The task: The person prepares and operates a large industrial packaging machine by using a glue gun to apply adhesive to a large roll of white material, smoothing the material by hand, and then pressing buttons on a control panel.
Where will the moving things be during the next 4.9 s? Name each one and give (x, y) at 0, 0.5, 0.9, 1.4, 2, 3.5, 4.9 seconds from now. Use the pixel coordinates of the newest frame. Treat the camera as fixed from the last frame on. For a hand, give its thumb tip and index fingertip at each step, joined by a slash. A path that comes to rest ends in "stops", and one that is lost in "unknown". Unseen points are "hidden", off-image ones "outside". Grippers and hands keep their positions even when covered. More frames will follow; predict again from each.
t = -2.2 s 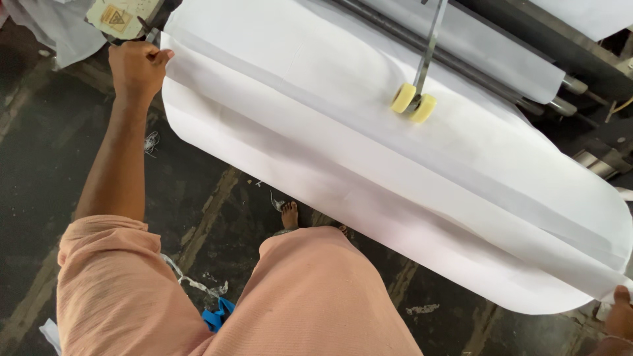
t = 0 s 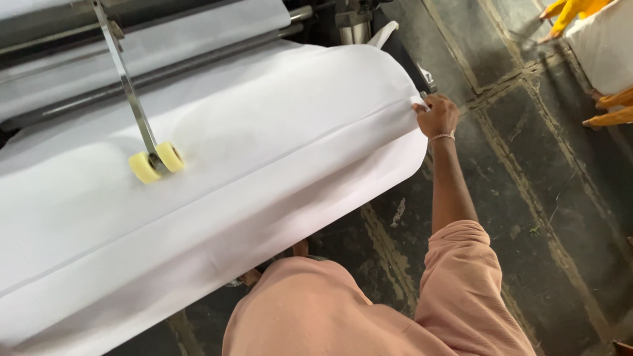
large rolled white sheet: (203, 218) (207, 207) (226, 205) (225, 202) (233, 195) (242, 196) (242, 196)
left hand: (25, 260)/outside outside (4, 289)/outside (14, 276)/outside (241, 200)/(234, 178) (79, 257)/(39, 258) (40, 304)/(11, 325)
right hand: (415, 105)/(425, 105) (430, 90)/(447, 87) (431, 88)/(451, 76) (433, 98)/(466, 81) (432, 92)/(459, 72) (377, 106)/(394, 80) (414, 77)/(433, 53)

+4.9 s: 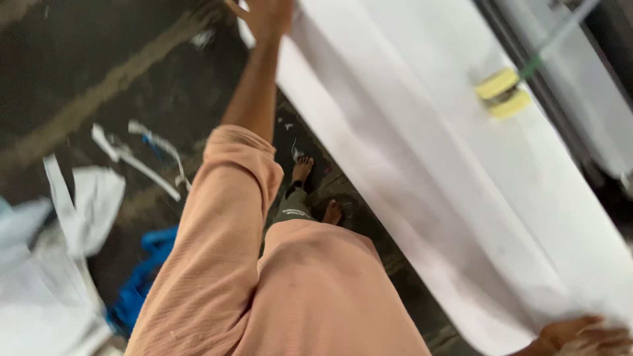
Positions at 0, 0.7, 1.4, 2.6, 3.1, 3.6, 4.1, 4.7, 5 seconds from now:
white fabric scrap: (87, 208) (87, 208) (87, 208) (87, 208) (73, 227) (65, 208) (119, 127) (135, 145) (151, 122)
left hand: outside (264, 339)/(263, 346) (261, 337)/(266, 339) (123, 231)/(124, 231) (103, 234)/(104, 232) (82, 266)/(85, 264) (100, 136)/(104, 114) (170, 127)/(182, 117) (181, 102)/(189, 101)
right hand: (583, 303)/(609, 317) (353, 200)/(353, 187) (264, 234)/(262, 222) (161, 197)/(165, 198) (105, 197)/(111, 195) (100, 202)/(105, 188) (192, 161)/(191, 167) (201, 133)/(210, 132) (210, 130)/(212, 118)

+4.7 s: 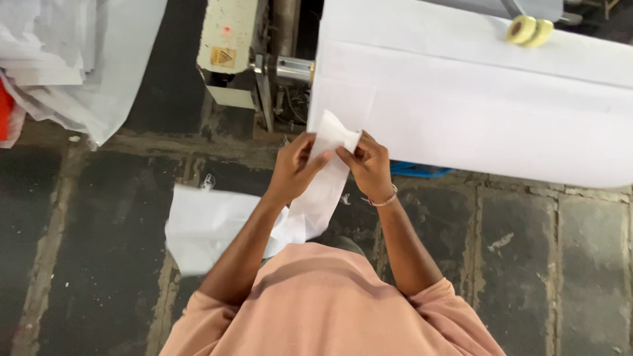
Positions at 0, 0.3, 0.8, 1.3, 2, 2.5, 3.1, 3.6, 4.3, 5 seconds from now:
white fabric scrap: (297, 203) (296, 175) (305, 143) (324, 145) (336, 143) (323, 170) (358, 155) (355, 167) (338, 154) (322, 134)
left hand: (328, 156)/(325, 144) (316, 134)/(321, 128) (319, 131)/(319, 111) (296, 141)/(316, 130) (342, 137)/(336, 115) (333, 158)/(335, 144) (353, 154)/(357, 139) (349, 156)/(355, 146) (329, 113)/(325, 111) (307, 121)/(328, 85)
right hand: (339, 147)/(340, 143) (348, 136)/(346, 125) (341, 128)/(337, 104) (354, 145)/(336, 138) (349, 146)/(350, 140) (348, 162)/(350, 162) (369, 160)/(380, 145) (378, 162)/(380, 154) (355, 131)/(355, 133) (325, 103)/(340, 100)

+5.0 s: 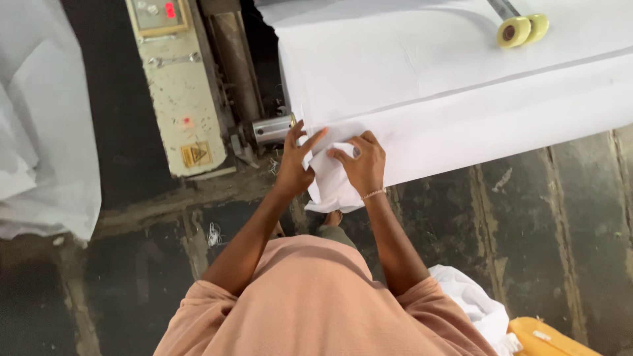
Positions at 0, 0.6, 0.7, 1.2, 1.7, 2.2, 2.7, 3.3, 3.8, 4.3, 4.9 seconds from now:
white fabric scrap: (331, 176) (328, 173) (326, 172) (332, 167) (325, 162) (339, 166) (372, 162) (371, 166) (404, 155) (424, 161) (432, 162)
left hand: (313, 167)/(325, 130) (310, 165)/(320, 132) (308, 164)/(320, 134) (314, 159)/(322, 129) (317, 162)/(323, 133) (315, 159)/(317, 130) (362, 145)/(367, 133) (369, 144)/(374, 117) (385, 142)/(387, 118) (416, 146)/(421, 128) (420, 142)/(424, 125)
right hand: (328, 150)/(342, 142) (329, 149)/(348, 150) (330, 146)/(346, 149) (334, 130)/(347, 125) (333, 129)/(347, 137) (361, 129)/(370, 132) (373, 135)/(393, 135) (382, 130)/(396, 132) (441, 104)/(454, 106) (443, 111)/(453, 118) (448, 114)/(457, 120)

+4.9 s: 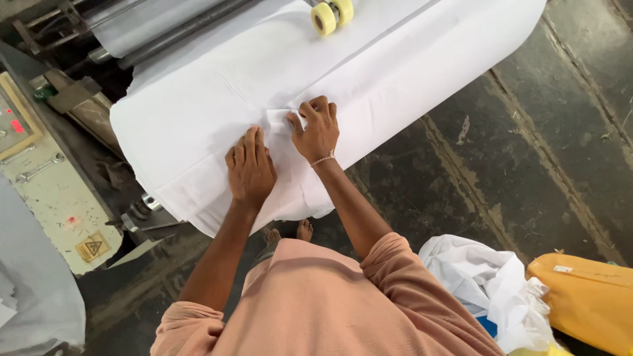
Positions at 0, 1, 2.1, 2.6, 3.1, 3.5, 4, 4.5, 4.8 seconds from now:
white fabric scrap: (295, 168) (325, 152) (384, 132) (383, 120) (410, 121) (419, 116) (418, 112) (443, 108) (450, 107)
left hand: (266, 155)/(260, 137) (310, 126)/(307, 106) (372, 99)/(367, 87) (372, 102)/(367, 87) (407, 82)/(406, 66) (411, 90)/(409, 72) (413, 86)/(412, 67) (432, 80)/(421, 67) (445, 89)/(442, 74)
right hand: (290, 115)/(301, 118) (341, 99)/(350, 102) (382, 74)/(398, 70) (395, 56)/(403, 63) (423, 72)/(438, 70) (429, 67)/(439, 74) (429, 67)/(441, 69) (458, 49)/(473, 46) (465, 53)/(473, 54)

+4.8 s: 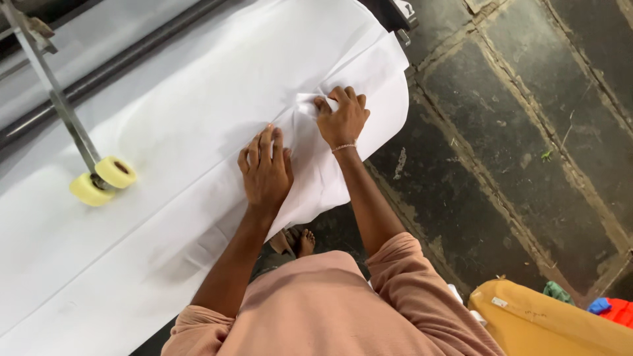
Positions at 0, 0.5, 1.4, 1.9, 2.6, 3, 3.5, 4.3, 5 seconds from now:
white fabric scrap: (312, 163) (335, 163) (348, 147) (359, 139) (359, 132) (359, 125) (364, 137) (366, 131) (373, 143)
left hand: (287, 151)/(279, 135) (287, 151)/(279, 133) (324, 123)/(318, 106) (324, 123)/(318, 108) (323, 120)/(315, 106) (321, 120)/(314, 105) (323, 121)/(317, 105) (257, 149)/(238, 128) (139, 235)/(96, 230)
right hand: (319, 99)/(328, 99) (365, 86)/(378, 89) (356, 86)/(369, 91) (373, 71)/(389, 76) (377, 66)/(388, 69) (361, 68)/(381, 57) (383, 56)/(392, 59) (388, 64)/(396, 63) (417, 95)/(425, 98)

